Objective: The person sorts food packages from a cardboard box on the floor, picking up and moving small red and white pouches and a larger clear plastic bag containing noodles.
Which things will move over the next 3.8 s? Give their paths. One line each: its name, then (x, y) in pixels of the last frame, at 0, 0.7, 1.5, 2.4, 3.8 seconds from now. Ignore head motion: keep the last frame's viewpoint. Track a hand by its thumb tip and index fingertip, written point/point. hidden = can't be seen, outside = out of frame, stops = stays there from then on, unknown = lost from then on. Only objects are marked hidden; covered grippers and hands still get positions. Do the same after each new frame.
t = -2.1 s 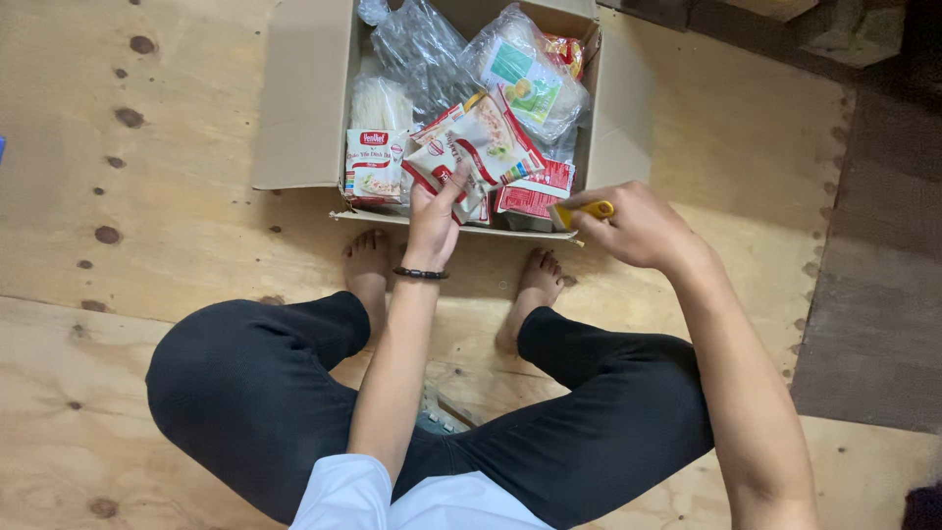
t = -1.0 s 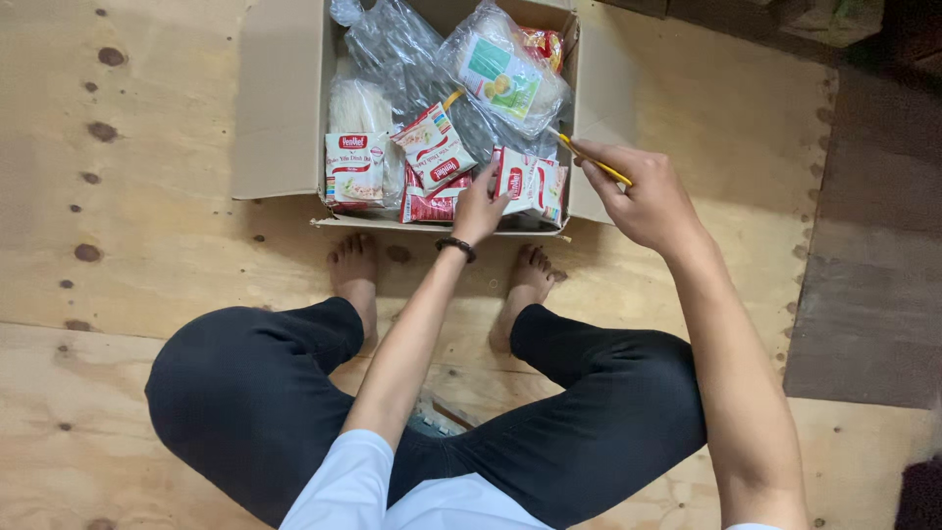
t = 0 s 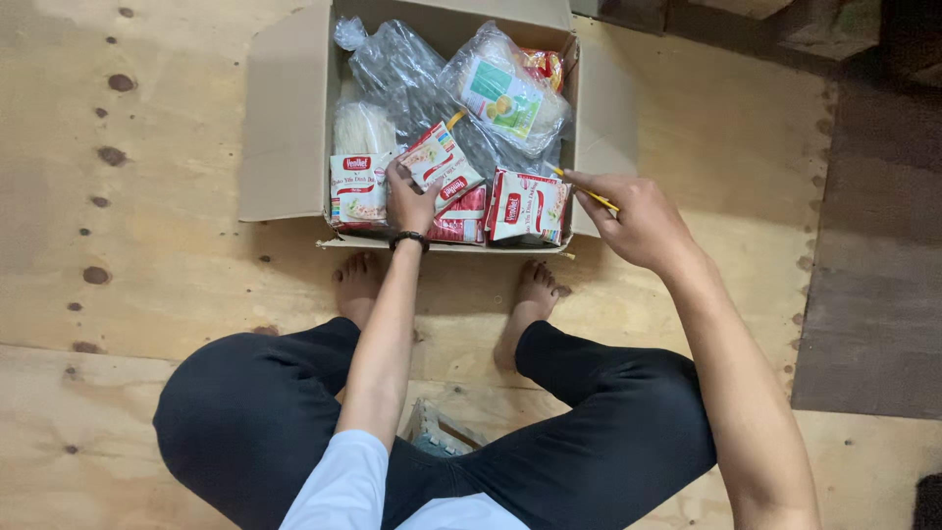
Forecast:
small yellow-handled brush: (584, 190) (589, 178) (589, 203) (563, 223) (600, 160)
red and white food pouch: (440, 168) (446, 155) (528, 218) (504, 190) (524, 220)
left hand: (439, 182)/(396, 160) (453, 154)/(413, 124) (478, 170)/(465, 146) (487, 171)/(473, 147) (482, 169)/(487, 155)
right hand: (582, 197)/(566, 181) (586, 186)/(573, 157) (549, 195)/(557, 213) (525, 219)/(525, 229) (601, 158)/(584, 147)

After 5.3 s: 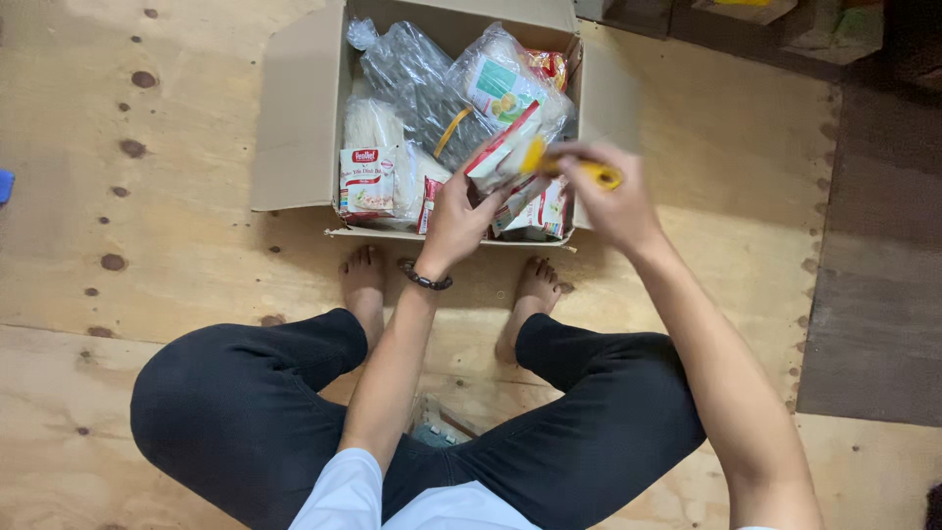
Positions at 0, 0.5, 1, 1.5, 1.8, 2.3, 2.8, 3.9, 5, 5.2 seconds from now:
small yellow-handled brush: (559, 163) (540, 174) (519, 203) (521, 208) (587, 152) (595, 142) (539, 215) (557, 175) (531, 181) (540, 189)
red and white food pouch: (508, 156) (517, 158) (509, 157) (508, 158) (505, 163) (506, 161) (481, 150) (426, 154) (482, 215) (462, 194)
left hand: (512, 186)/(497, 140) (510, 191)/(501, 150) (499, 195)/(505, 160) (492, 193)/(508, 143) (499, 189)/(503, 143) (503, 187)/(500, 140) (451, 155)/(455, 145) (421, 152)/(444, 150) (482, 193)/(515, 187) (454, 172)/(496, 174)
right hand: (552, 164)/(542, 148) (542, 176)/(523, 163) (513, 203)/(498, 192) (510, 211)/(502, 211) (572, 152)/(574, 178) (570, 142)/(593, 174) (532, 213)/(523, 221) (551, 183)/(540, 170) (524, 187)/(506, 168) (540, 193)/(527, 184)

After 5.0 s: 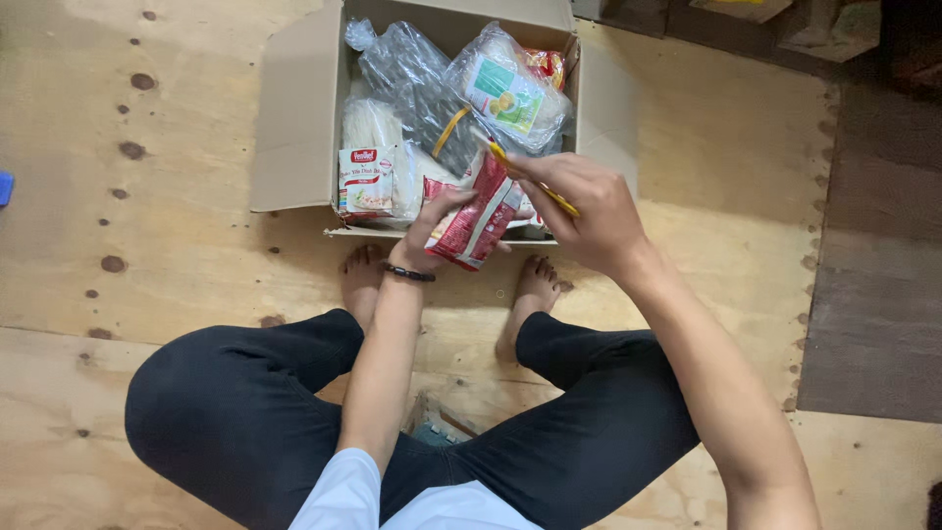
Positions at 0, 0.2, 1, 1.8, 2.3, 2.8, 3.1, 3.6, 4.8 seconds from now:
small yellow-handled brush: (527, 175) (537, 184) (553, 191) (527, 218) (549, 182) (602, 144) (596, 172) (589, 186) (583, 180)
red and white food pouch: (478, 211) (455, 191) (450, 176) (441, 153) (438, 152) (438, 157) (482, 194) (537, 189) (520, 203)
left hand: (479, 189)/(512, 183) (450, 168)/(492, 169) (421, 155)/(443, 127) (443, 157)/(432, 135) (440, 151)/(433, 132) (407, 143)/(426, 135) (458, 185)/(462, 186) (514, 209)/(492, 196) (380, 200)/(356, 153)
right hand: (520, 182)/(501, 163) (536, 189)/(523, 180) (550, 193)/(544, 184) (513, 216)/(504, 213) (532, 188)/(528, 183) (586, 148)/(578, 145) (582, 174)/(573, 180) (569, 212)/(571, 201) (568, 212)/(572, 202)

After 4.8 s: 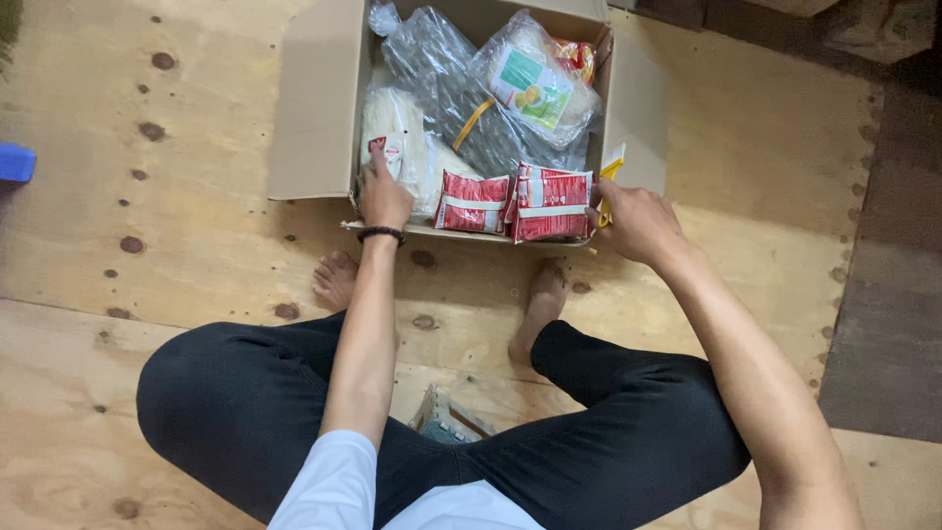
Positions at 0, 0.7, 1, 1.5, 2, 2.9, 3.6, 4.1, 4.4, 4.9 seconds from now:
small yellow-handled brush: (608, 184) (716, 89) (575, 168) (515, 180) (508, 133) (537, 112) (535, 115) (506, 145) (562, 100) (521, 117)
red and white food pouch: (383, 166) (535, 57) (457, 169) (454, 202) (484, 155) (466, 118) (432, 70) (452, 62) (449, 66) (451, 71)
left hand: (395, 194)/(373, 145) (509, 76)/(512, 30) (439, 185)/(448, 128) (452, 221)/(465, 153) (509, 158)/(489, 105) (479, 110)/(460, 78) (421, 41)/(387, 31) (442, 46)/(399, 33) (442, 52)/(402, 39) (443, 56)/(409, 42)
right hand: (590, 217)/(595, 206) (767, 80)/(692, 47) (568, 173)/(551, 136) (515, 190)/(494, 171) (508, 142)/(494, 123) (537, 116)/(523, 94) (534, 121)/(522, 105) (497, 137)/(499, 148) (564, 91)/(559, 95) (516, 106)/(506, 109)

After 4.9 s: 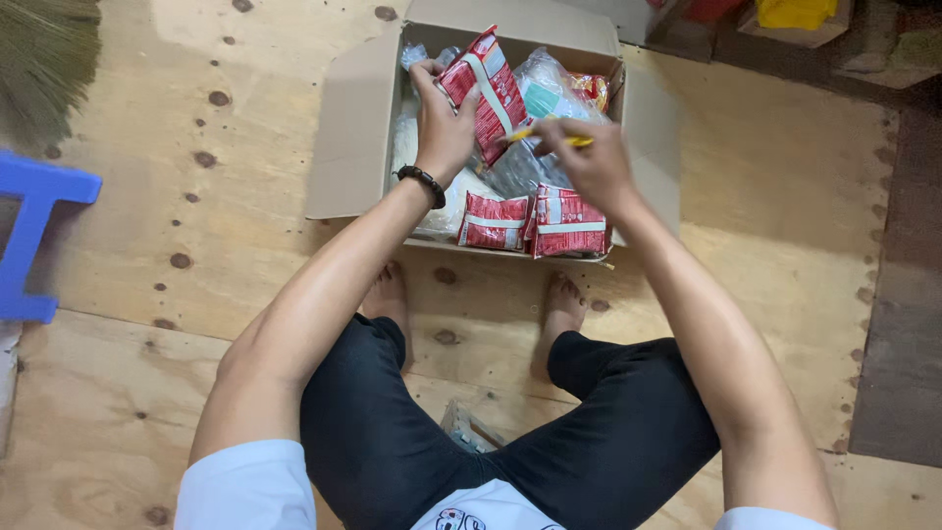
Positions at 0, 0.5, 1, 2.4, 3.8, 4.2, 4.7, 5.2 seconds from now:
small yellow-handled brush: (545, 135) (528, 150) (569, 116) (529, 139) (528, 144) (577, 119) (564, 132) (592, 96)
red and white food pouch: (483, 96) (498, 104) (494, 73) (472, 131) (483, 112) (504, 134) (490, 109) (493, 92)
left hand: (474, 85)/(445, 73) (493, 94)/(490, 64) (457, 73)/(472, 58) (474, 115)/(449, 100) (469, 112)/(457, 84) (489, 127)/(481, 95) (476, 112)/(461, 77) (473, 102)/(462, 73)
right hand: (540, 126)/(530, 129) (521, 150)/(512, 142) (568, 116)/(562, 110) (519, 136)/(526, 139) (526, 143)/(513, 130) (578, 114)/(569, 103) (559, 127)/(549, 117) (591, 99)/(579, 80)

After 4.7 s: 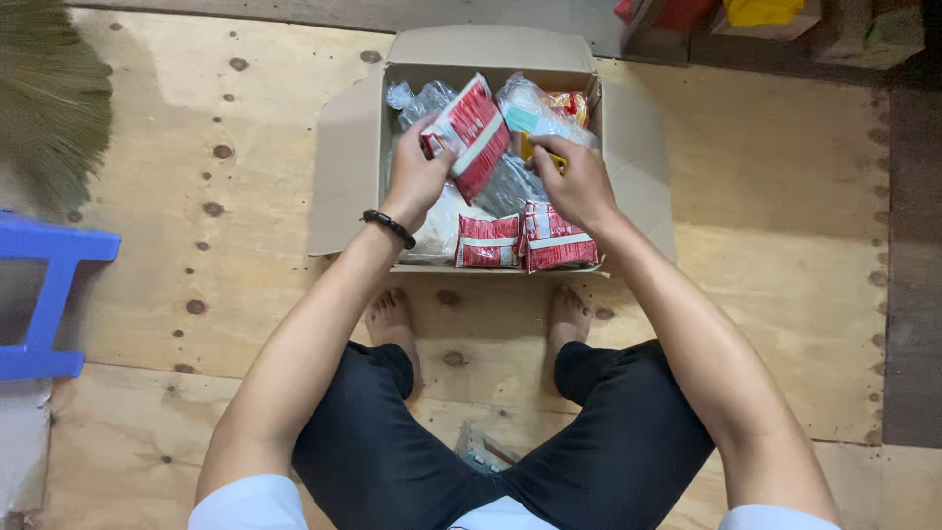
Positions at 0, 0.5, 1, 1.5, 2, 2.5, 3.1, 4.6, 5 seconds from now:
small yellow-handled brush: (539, 153) (560, 119) (554, 119) (531, 144) (523, 156) (527, 163) (526, 169) (531, 156) (540, 136)
red and white food pouch: (468, 138) (468, 124) (479, 146) (472, 115) (477, 118) (461, 100) (487, 120) (470, 166) (468, 176)
left hand: (455, 143)/(438, 112) (450, 134)/(438, 109) (454, 165)/(461, 124) (446, 144)/(448, 108) (451, 149)/(450, 109) (443, 136)/(435, 96) (453, 147)/(460, 104) (465, 122)/(463, 115) (462, 115)/(463, 137)
right hand: (534, 150)/(524, 141) (558, 121)/(546, 105) (556, 123)/(545, 103) (534, 141)/(516, 134) (526, 152)/(507, 145) (535, 155)/(510, 152) (530, 163)/(509, 160) (536, 149)/(514, 143) (551, 133)/(531, 121)

